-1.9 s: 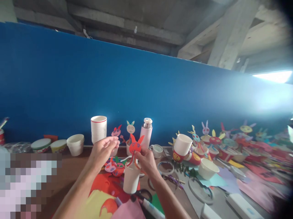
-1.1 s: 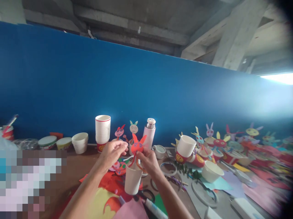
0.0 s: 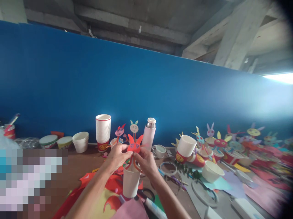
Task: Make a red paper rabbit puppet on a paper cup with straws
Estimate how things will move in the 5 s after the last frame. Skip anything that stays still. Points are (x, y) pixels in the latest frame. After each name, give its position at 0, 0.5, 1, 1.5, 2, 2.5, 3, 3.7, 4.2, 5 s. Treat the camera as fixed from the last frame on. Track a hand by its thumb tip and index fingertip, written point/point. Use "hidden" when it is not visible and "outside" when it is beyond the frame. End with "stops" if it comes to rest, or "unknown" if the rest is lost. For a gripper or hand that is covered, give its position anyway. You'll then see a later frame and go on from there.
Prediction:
red paper rabbit puppet on a white cup: (132, 173) (132, 172) (130, 172) (127, 163) (120, 159) (134, 170) (136, 171) (135, 169) (136, 166) (134, 166)
left hand: (133, 152)/(135, 150) (133, 152)/(133, 154) (134, 152)/(135, 152) (128, 146)/(128, 148) (121, 143)/(122, 144) (135, 149)/(139, 148) (137, 151)/(139, 149) (136, 150)/(138, 149) stops
right hand: (134, 152)/(131, 152) (134, 153)/(134, 151) (134, 153)/(135, 151) (148, 144)/(147, 143) (145, 146)/(142, 147) (136, 152)/(134, 156) (138, 153)/(137, 157) (138, 153)/(136, 156) (139, 151)/(137, 155) (139, 151)/(136, 153)

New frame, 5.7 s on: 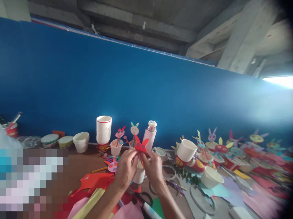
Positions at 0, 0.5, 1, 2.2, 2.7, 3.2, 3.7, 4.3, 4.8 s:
red paper rabbit puppet on a white cup: (139, 167) (139, 165) (138, 163) (128, 165) (128, 171) (132, 176) (133, 178) (130, 180) (130, 180)
left hand: (136, 155)/(140, 152) (137, 157)/(139, 152) (134, 156)/(138, 153) (132, 152)/(132, 150) (131, 156)/(134, 150) (136, 160)/(138, 155) (136, 162)/(139, 160) (134, 164)/(134, 167) (134, 165)/(134, 167)
right hand: (144, 153)/(141, 160) (143, 153)/(139, 158) (141, 160)/(134, 154) (139, 166)/(131, 153) (144, 154)/(139, 152) (136, 157)/(137, 155) (136, 157)/(136, 156) (132, 159)/(133, 159) (135, 159)/(134, 160)

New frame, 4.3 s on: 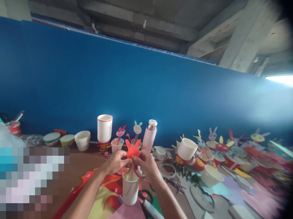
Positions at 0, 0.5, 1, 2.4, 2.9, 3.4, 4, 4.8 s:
red paper rabbit puppet on a white cup: (131, 178) (131, 177) (130, 174) (124, 164) (125, 167) (124, 178) (125, 178) (126, 182)
small white tape roll: (155, 185) (155, 185) (155, 185) (156, 184) (155, 167) (133, 154) (133, 156) (132, 158)
left hand: (135, 162)/(134, 165) (135, 163)/(134, 165) (133, 158)/(132, 162) (122, 147)/(122, 152) (123, 149)/(124, 153) (124, 153)/(125, 157) (126, 155)/(129, 157) (126, 157)/(127, 158)
right hand: (133, 157)/(134, 158) (135, 157)/(134, 158) (139, 153)/(138, 148) (161, 183)/(160, 183) (161, 173)/(156, 172) (141, 158)/(137, 155) (138, 155)/(134, 153) (133, 156)/(129, 159)

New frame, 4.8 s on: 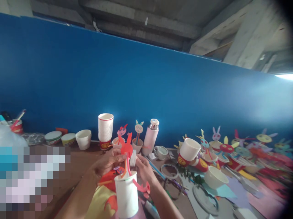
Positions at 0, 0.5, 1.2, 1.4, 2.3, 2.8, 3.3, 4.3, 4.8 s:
red paper rabbit puppet on a white cup: (127, 183) (128, 183) (128, 186) (128, 186) (130, 189) (128, 186) stops
small white tape roll: (133, 158) (132, 158) (134, 158) (134, 158) (137, 163) (135, 156) stops
left hand: (127, 157)/(128, 158) (128, 157)/(129, 159) (130, 160)/(132, 160) (130, 160)/(133, 160) (133, 164)/(136, 166) (130, 160)/(134, 160) (131, 160)/(135, 160) (132, 159)/(136, 160) (131, 159)/(136, 158)
right hand: (135, 156)/(130, 159) (135, 156)/(133, 161) (132, 164)/(133, 150) (133, 163)/(133, 153) (141, 151)/(133, 154) (137, 158)/(135, 152) (136, 158)/(136, 151) unknown

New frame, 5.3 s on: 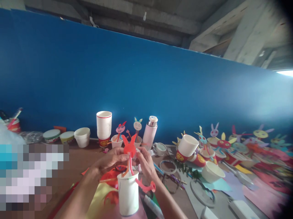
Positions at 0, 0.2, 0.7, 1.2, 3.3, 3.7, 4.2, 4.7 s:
right hand: (138, 150)/(135, 153) (141, 149)/(136, 158) (140, 148)/(137, 148) (133, 157)/(133, 145) unknown

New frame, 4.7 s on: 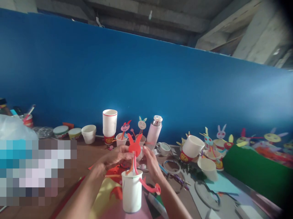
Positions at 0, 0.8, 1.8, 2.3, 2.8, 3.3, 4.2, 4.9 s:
right hand: (145, 148)/(138, 150) (143, 151)/(138, 149) (138, 154)/(138, 145) unknown

